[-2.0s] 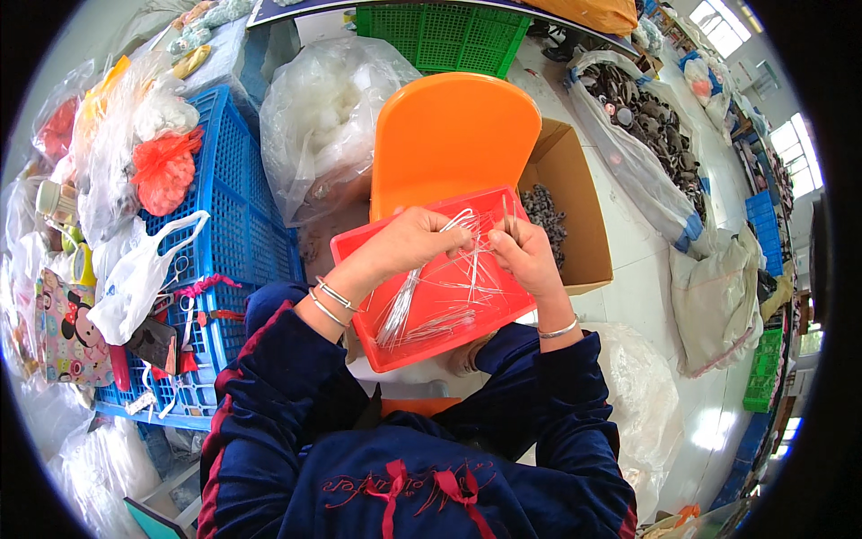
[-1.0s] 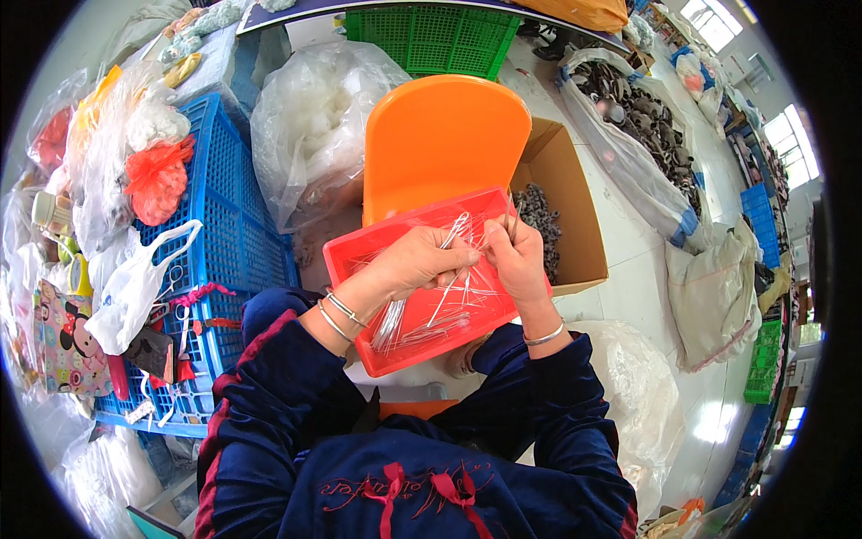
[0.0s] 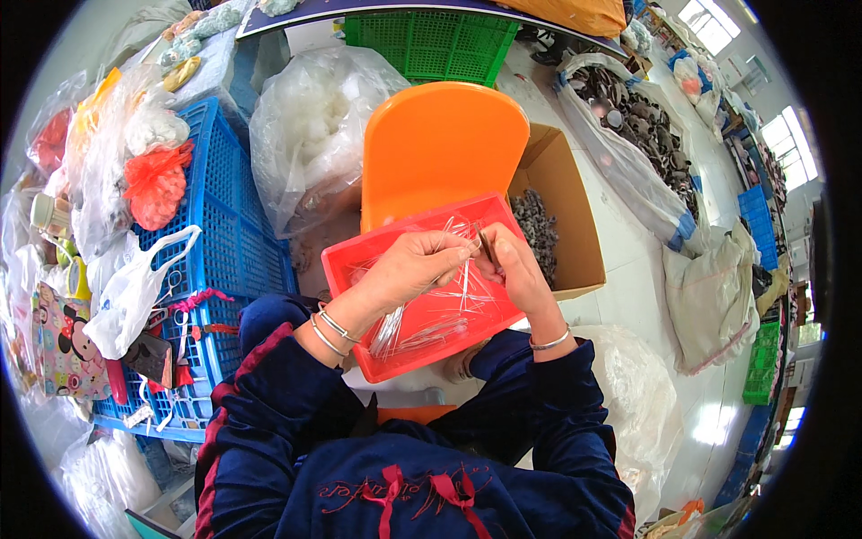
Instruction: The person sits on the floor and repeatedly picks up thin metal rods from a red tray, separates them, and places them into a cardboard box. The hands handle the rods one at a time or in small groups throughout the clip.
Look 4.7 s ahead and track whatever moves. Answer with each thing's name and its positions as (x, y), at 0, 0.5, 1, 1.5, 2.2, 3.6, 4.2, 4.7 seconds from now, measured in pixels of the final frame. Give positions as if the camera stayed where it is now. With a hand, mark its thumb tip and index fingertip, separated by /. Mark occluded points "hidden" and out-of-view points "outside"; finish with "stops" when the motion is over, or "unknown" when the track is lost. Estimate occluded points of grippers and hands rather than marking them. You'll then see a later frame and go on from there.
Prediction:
metal tweezers: (488, 249) (476, 275) (476, 285) (475, 287) (491, 266) (486, 227) (486, 270) (480, 290)
thin silver rod: (474, 245) (467, 275) (470, 286) (468, 287) (467, 271) (457, 230) (471, 269) (470, 290)
left hand: (466, 249)/(470, 260) (464, 274)/(466, 289) (467, 282)/(460, 298) (465, 287)/(465, 302) (464, 281)/(461, 294) (445, 233)/(459, 248) (463, 274)/(471, 280) (466, 291)/(462, 312)
right hand: (491, 243)/(479, 260) (467, 285)/(470, 276) (466, 294)/(475, 289) (471, 290)/(473, 285) (473, 272)/(474, 284) (493, 240)/(489, 248) (468, 279)/(473, 264) (465, 299)/(474, 287)

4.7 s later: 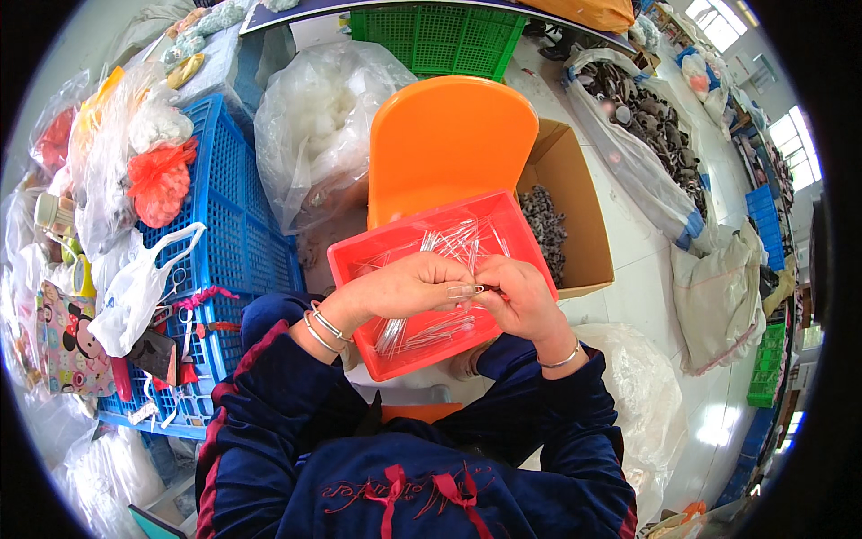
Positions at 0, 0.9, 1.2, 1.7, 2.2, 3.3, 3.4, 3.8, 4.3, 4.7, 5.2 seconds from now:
large bundle of thin silver rods: (396, 323) (396, 323) (419, 297) (436, 285) (440, 270) (451, 274) (450, 276) (446, 274) (448, 281) (458, 265) (462, 276)
metal tweezers: (488, 288) (524, 213) (506, 218) (500, 219) (492, 224) (490, 225) (490, 228) (495, 221) (486, 230) (497, 213) (509, 191)
left hand: (472, 290)/(468, 310) (433, 247)/(430, 252) (417, 277)/(400, 273) (424, 249)/(416, 256) (436, 250)/(423, 260) (462, 254)/(455, 277) (463, 256)/(457, 279) (463, 248)/(462, 266) (464, 255)/(459, 277) (450, 257)/(444, 278) (439, 252)/(436, 267)
right hand: (472, 298)/(481, 285) (510, 220)/(510, 228) (492, 225)/(495, 232) (487, 225)/(491, 235) (476, 229)/(478, 239) (466, 236)/(459, 234) (466, 238)/(459, 234) (473, 227)/(473, 233) (467, 241)/(464, 246) (461, 235)/(454, 237) (493, 194)/(485, 212)

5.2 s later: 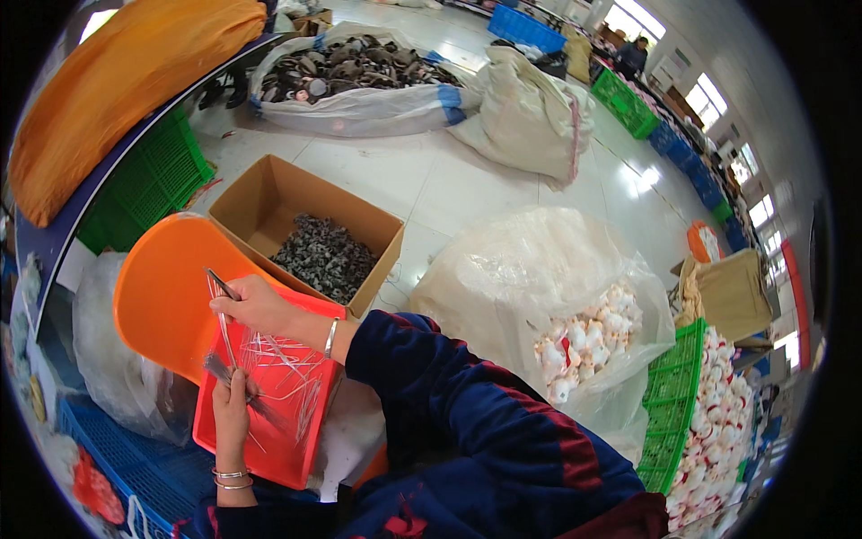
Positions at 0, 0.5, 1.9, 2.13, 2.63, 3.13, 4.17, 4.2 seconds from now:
large bundle of thin silver rods: (237, 387) (225, 401) (194, 426) stops
metal tweezers: (224, 286) (265, 209) (237, 350) (239, 311) (241, 273) (248, 251) (237, 292) (236, 292)
small bunch of thin silver rods: (226, 337) (249, 271) hidden (251, 346) (257, 354) (257, 343) (240, 346) (239, 347)
left hand: (237, 370)/(249, 379) (214, 376)/(222, 383) (258, 367)/(262, 374) (259, 364)/(266, 380) (274, 377)/(288, 389) (266, 372)/(283, 370) (239, 353)/(257, 352) (235, 351)/(252, 350)
right hand: (214, 302)/(226, 317) (251, 228)/(257, 243) (234, 366)/(239, 364) (230, 332)/(240, 339) (232, 297)/(243, 311) (237, 275)/(245, 291) (228, 318)/(230, 322) (226, 324)/(227, 325)

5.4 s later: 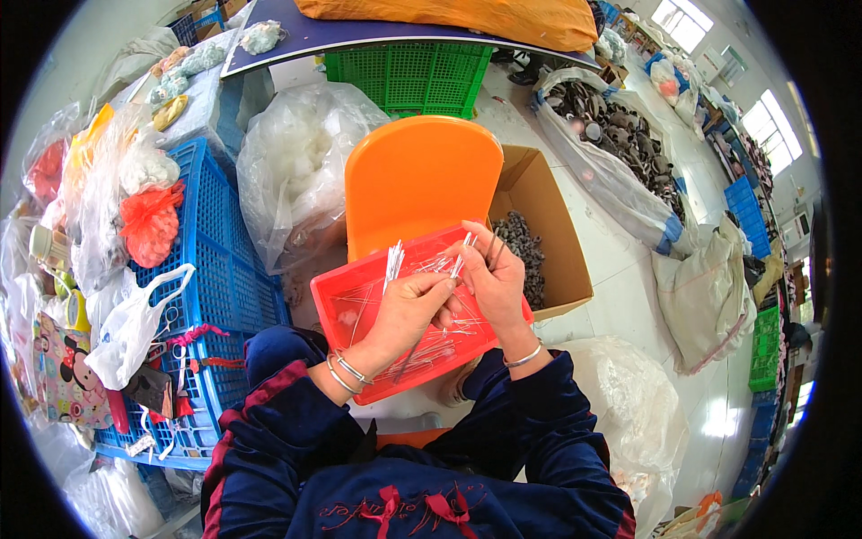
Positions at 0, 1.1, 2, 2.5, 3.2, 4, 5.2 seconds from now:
metal tweezers: (494, 249) (510, 229) (485, 250) (471, 262) (469, 268) hidden (547, 232)
small bunch of thin silver rods: (451, 279) (444, 288) (420, 304) (432, 309) (439, 309) (445, 302) (450, 306)
left hand: (450, 282)/(461, 288) (437, 288)/(444, 301) (438, 283)/(445, 285) (434, 273)/(440, 264) (432, 280)/(437, 281) (435, 279)/(430, 296) (440, 285)/(444, 305)
right hand: (466, 251)/(463, 227) (479, 234)/(471, 247) (427, 307)/(430, 299) (442, 274)/(449, 294) (450, 278)/(450, 294) (474, 265)/(450, 268) (515, 231)/(503, 241)

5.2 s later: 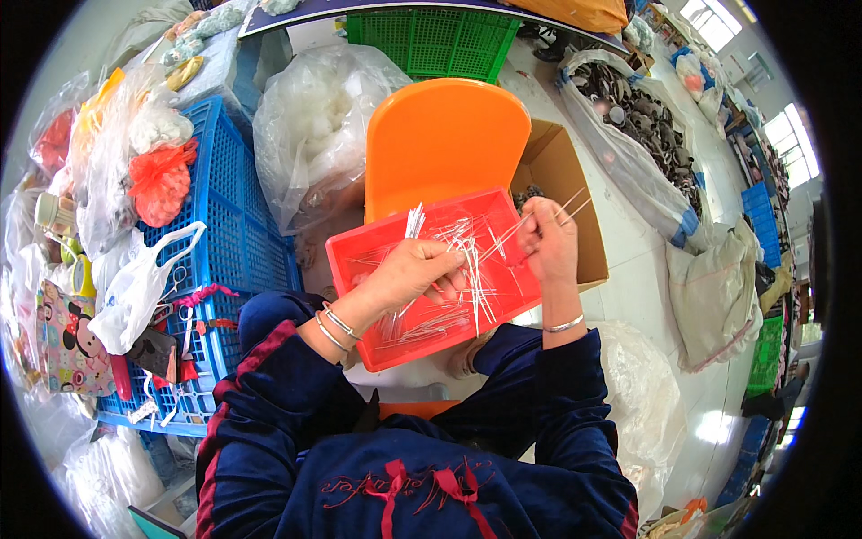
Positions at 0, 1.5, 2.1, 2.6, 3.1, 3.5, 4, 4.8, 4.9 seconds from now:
small bunch of thin silver rods: (470, 274) (462, 261) (469, 275) (461, 252) (451, 244) (453, 248) (461, 269) stops
left hand: (461, 251)/(464, 272) (453, 246)/(448, 263) (466, 257)/(463, 274) (455, 243)/(460, 257) (457, 253)/(460, 263) (458, 248)/(466, 260) (471, 264)/(481, 281) (476, 276)/(483, 295) (475, 274)/(482, 292)
right hand: (540, 202)/(527, 211) (498, 228)/(487, 229) (505, 225)/(489, 237) (499, 214)/(497, 209) (478, 234)/(477, 238) (510, 227)/(490, 222) (513, 222)/(493, 234) (531, 205)/(515, 219) (539, 203)/(524, 216)

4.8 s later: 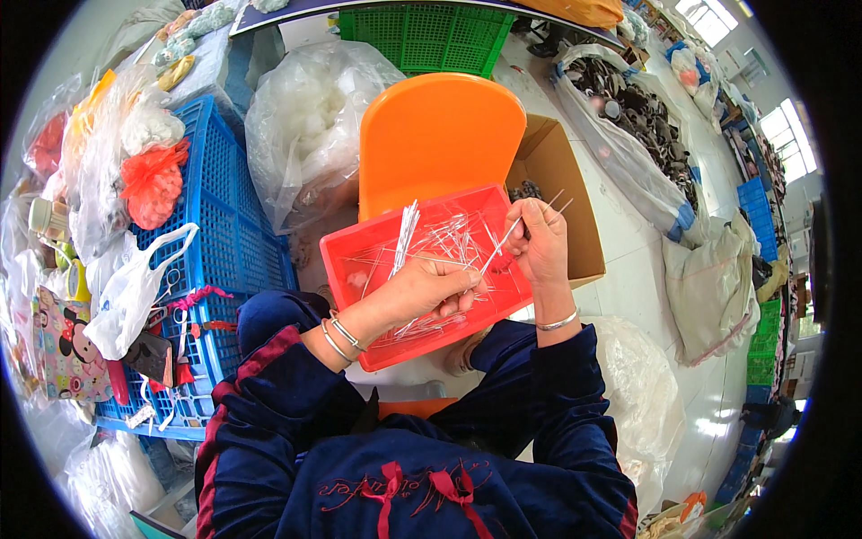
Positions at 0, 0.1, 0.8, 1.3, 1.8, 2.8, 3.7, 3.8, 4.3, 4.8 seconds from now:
metal tweezers: (555, 208) (566, 204) hidden hidden hidden hidden hidden hidden (533, 201) (539, 201)
small bunch of thin silver rods: (455, 269) (455, 268) (441, 241) (442, 253) (444, 281) (456, 267) (456, 265) (455, 269) (459, 291) (460, 289)
left hand: (474, 274)/(481, 292) (473, 271)/(480, 290) (454, 253)/(464, 270) (464, 261)/(469, 278) (465, 263)/(469, 282) (452, 250)/(462, 274) (466, 253)/(470, 284) (466, 248)/(472, 275) (474, 272)/(482, 291) (476, 275)/(478, 296)
right hand: (528, 201)/(513, 215) (536, 199)/(521, 212) (468, 242)/(467, 239) (487, 223)/(476, 234) (488, 229)/(469, 241) (487, 215)/(484, 222) (477, 228)/(457, 240) (491, 221)/(473, 233) (503, 206)/(495, 217) (509, 202)/(497, 214)

